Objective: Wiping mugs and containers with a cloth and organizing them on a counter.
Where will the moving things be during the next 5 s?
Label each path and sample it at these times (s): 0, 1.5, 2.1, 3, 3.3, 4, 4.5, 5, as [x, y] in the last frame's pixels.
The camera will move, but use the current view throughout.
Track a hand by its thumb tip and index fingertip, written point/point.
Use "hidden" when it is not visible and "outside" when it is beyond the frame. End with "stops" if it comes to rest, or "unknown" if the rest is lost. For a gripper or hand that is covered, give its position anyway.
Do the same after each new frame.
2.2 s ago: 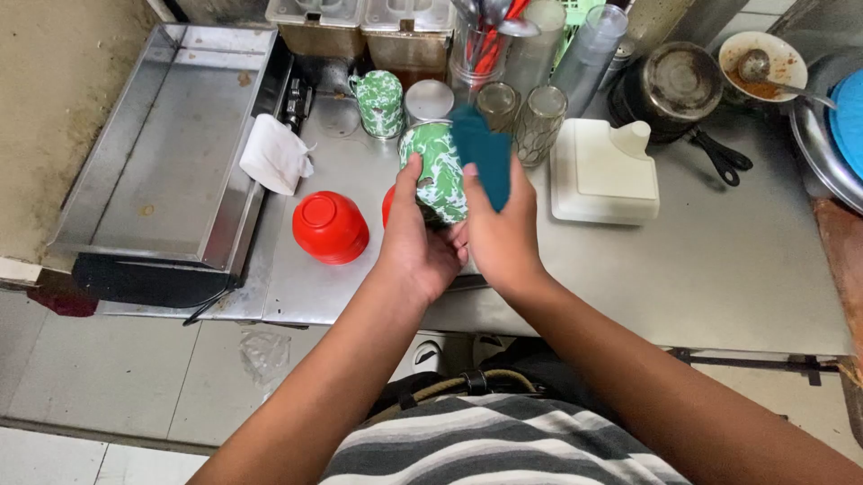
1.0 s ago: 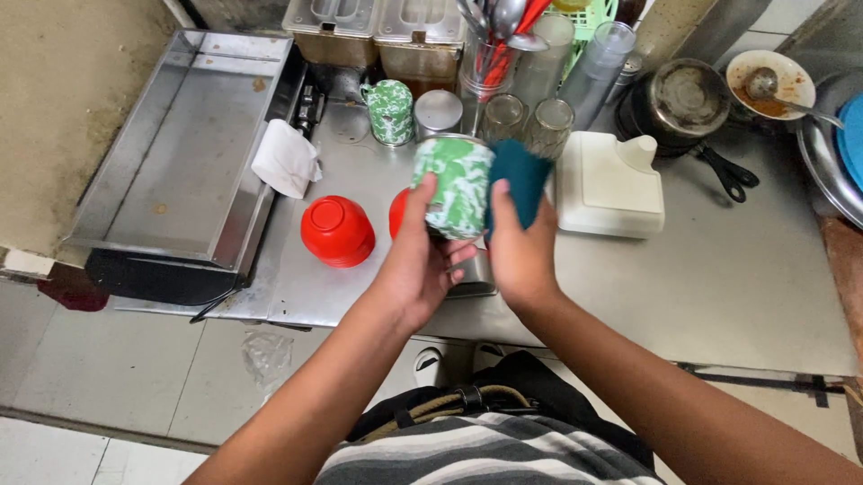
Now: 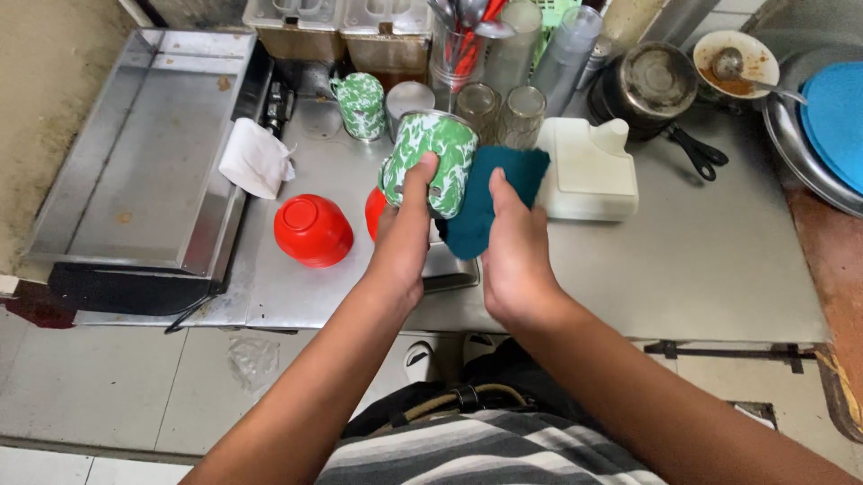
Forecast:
dark teal cloth: [488, 191] [468, 185] [458, 173] [490, 195] [484, 204] [558, 177] [584, 163] [606, 123]
green and white marbled mug: [431, 163] [415, 159] [426, 152] [439, 169] [455, 164] [496, 152] [512, 156] [506, 154]
left hand: [424, 160]/[439, 168] [408, 160]/[442, 189] [421, 163]/[474, 172] [440, 167]/[497, 174] [431, 172]/[492, 180] [475, 149]/[512, 171] [508, 165]/[503, 171] [509, 165]/[502, 170]
right hand: [507, 173]/[491, 174] [442, 210]/[458, 173] [445, 241]/[470, 149] [511, 269]/[486, 182] [516, 281]/[477, 202] [552, 185]/[536, 167] [589, 151]/[573, 136] [598, 135]/[590, 116]

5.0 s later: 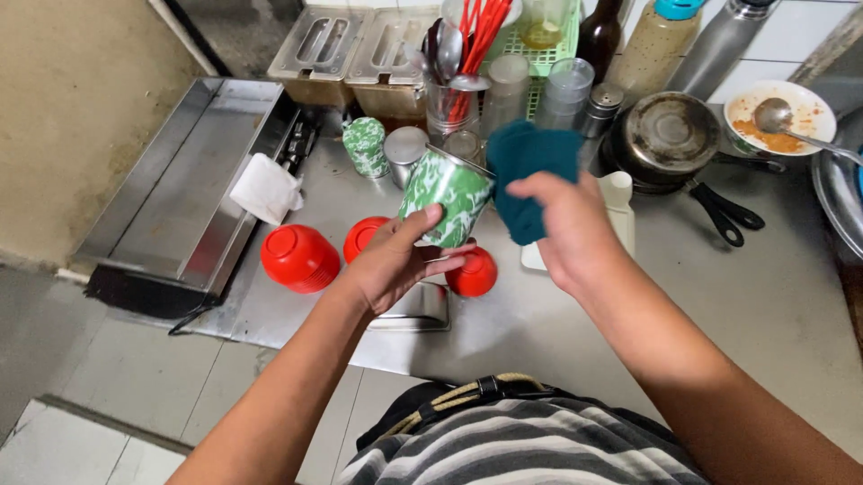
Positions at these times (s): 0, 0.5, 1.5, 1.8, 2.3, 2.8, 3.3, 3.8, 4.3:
dark teal cloth: [530, 172] [515, 171] [531, 231] [518, 224] [543, 219] [513, 214] [474, 201] [505, 225] [485, 264]
green and white marbled mug: [445, 197] [450, 196] [465, 218] [465, 238] [483, 239] [434, 239] [433, 240] [434, 229] [441, 263]
left hand: [435, 207]/[451, 212] [469, 233]/[443, 182] [477, 240]/[439, 200] [451, 205]/[471, 247] [472, 289]/[476, 209] [404, 210]/[449, 235] [402, 203]/[448, 235] [409, 213]/[428, 217] [412, 220]/[448, 251]
right hand: [519, 184]/[517, 165] [500, 184]/[506, 166] [517, 242]/[516, 226] [505, 248]/[510, 213] [541, 207]/[530, 201] [530, 222]/[531, 191] [476, 234]/[468, 187] [486, 206]/[466, 205] [472, 329]/[453, 282]

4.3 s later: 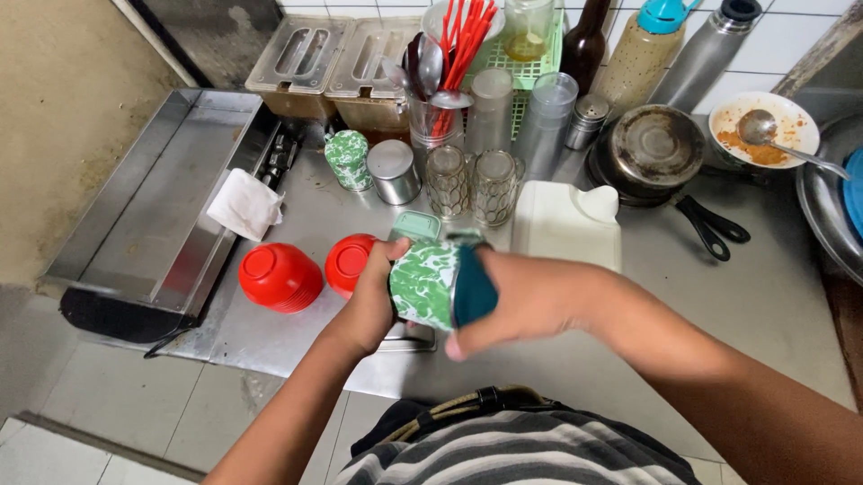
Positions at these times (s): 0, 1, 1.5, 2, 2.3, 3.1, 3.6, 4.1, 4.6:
dark teal cloth: [472, 284] [491, 236] [512, 204] [506, 250] [538, 280] [540, 371] [556, 362] [447, 265] [352, 192]
green and white marbled mug: [427, 283] [432, 255] [469, 270] [467, 276] [487, 309] [506, 329] [509, 314] [486, 339] [486, 339]
left hand: [397, 240]/[434, 270] [409, 237]/[404, 249] [483, 284]/[450, 228] [494, 276]/[429, 234] [509, 332]/[464, 271] [521, 361]/[490, 313] [503, 338]/[476, 291] [409, 273]/[416, 298] [297, 206]/[287, 207]
right hand: [459, 353]/[440, 303] [458, 228]/[465, 240] [487, 200]/[493, 206] [500, 275]/[506, 263] [515, 280]/[516, 293] [550, 348]/[547, 352] [556, 341]/[559, 349] [424, 264]/[434, 259] [347, 193]/[353, 169]

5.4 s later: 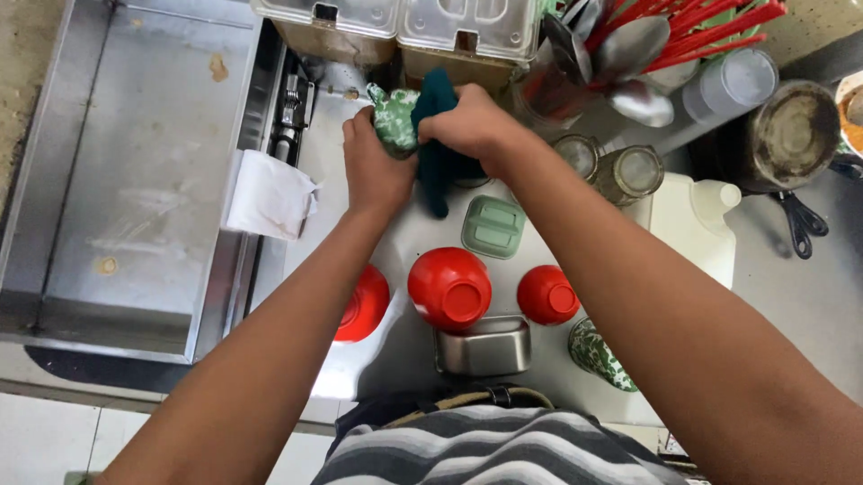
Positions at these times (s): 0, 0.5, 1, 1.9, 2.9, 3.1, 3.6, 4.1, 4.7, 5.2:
dark teal cloth: [436, 141] [474, 139] [554, 260] [719, 323] [753, 352] [696, 351] [732, 310] [799, 354] [776, 334] [771, 387]
green and white marbled mug: [395, 120] [375, 148] [448, 211] [548, 274] [584, 253] [588, 249] [581, 270] [630, 276] [619, 293] [605, 303]
left hand: [413, 148]/[372, 106] [374, 143]/[360, 142] [410, 215]/[478, 205] [554, 317]/[573, 277] [618, 269]/[644, 248] [630, 273]/[639, 246] [609, 294]/[610, 252] [670, 322]/[679, 269] [713, 347]/[650, 295] [673, 327]/[674, 298]
right hand: [421, 134]/[427, 123] [479, 112]/[496, 105] [530, 278]/[535, 217] [692, 341]/[657, 341] [703, 422]/[707, 387] [702, 357]/[662, 330] [741, 315]/[712, 292] [818, 356]/[756, 323] [784, 323]/[734, 309] [763, 426]/[736, 358]

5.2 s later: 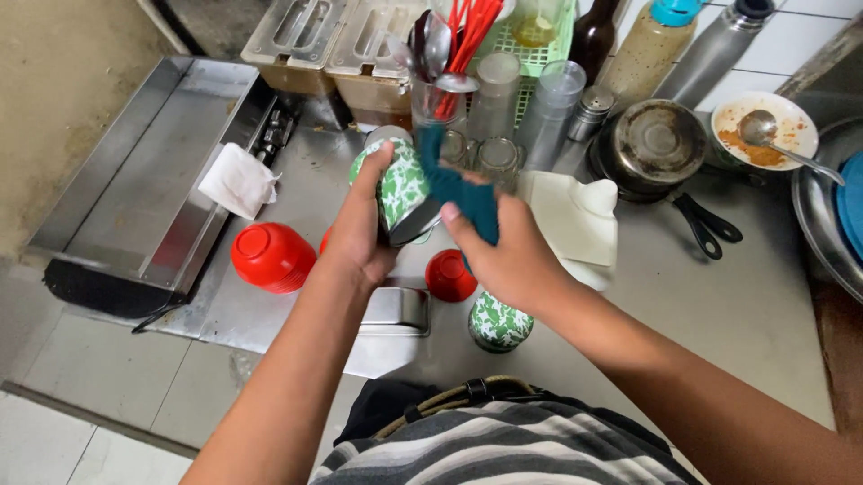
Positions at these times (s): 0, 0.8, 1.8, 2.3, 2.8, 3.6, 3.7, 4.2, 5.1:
dark teal cloth: [458, 191] [476, 236] [430, 177] [391, 179] [405, 146] [379, 155] [370, 157] [375, 164] [356, 134]
green and white marbled mug: [402, 190] [430, 179] [387, 199] [370, 186] [373, 161] [348, 187] [347, 188] [341, 208] [348, 198]
left hand: [385, 147]/[418, 157] [426, 181]/[396, 156] [361, 190]/[374, 202] [303, 160]/[327, 176] [324, 163]/[332, 179] [323, 128]/[319, 143] [324, 124]/[320, 134] [330, 144]/[320, 133] [312, 142]/[316, 152]
right hand: [445, 210]/[442, 179] [461, 190]/[460, 186] [415, 246]/[400, 204] [390, 257]/[373, 208] [383, 149]/[394, 162] [363, 151]/[368, 148] [351, 165]/[352, 156] [356, 160]/[359, 144] [347, 121]/[348, 123]

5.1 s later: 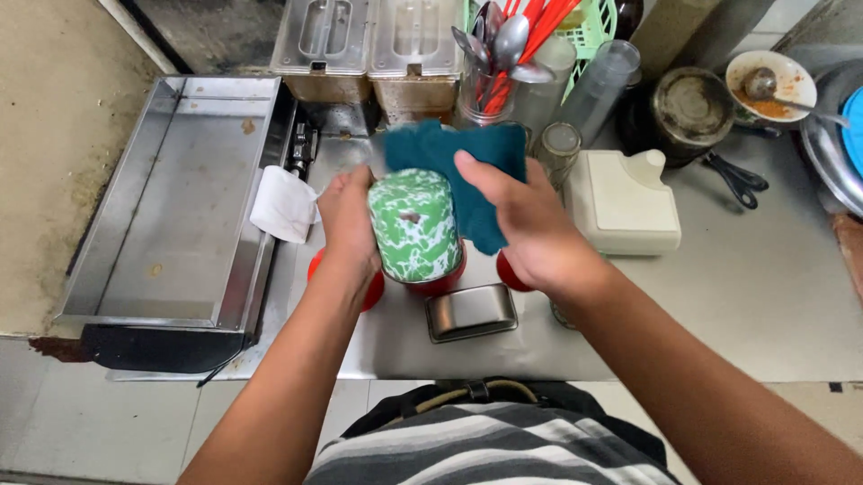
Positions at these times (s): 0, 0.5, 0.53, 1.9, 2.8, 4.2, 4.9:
dark teal cloth: [469, 168] [478, 155] [489, 166] [456, 182] [453, 193] [416, 161] [456, 164]
green and white marbled mug: [414, 225] [427, 196] [431, 196] [440, 234] [429, 254] [398, 187] [424, 206]
left hand: [365, 169]/[369, 179] [373, 169]/[377, 180] [371, 166]/[373, 180] [403, 178]/[390, 189] [404, 190]/[380, 182] [359, 165]/[365, 175] [373, 175]/[370, 192]
right hand: [466, 157]/[449, 155] [456, 171]/[461, 138] [461, 169]/[463, 151] [432, 199]/[445, 180] [434, 202]/[432, 206] [402, 185]/[404, 134] [443, 186]/[449, 141]

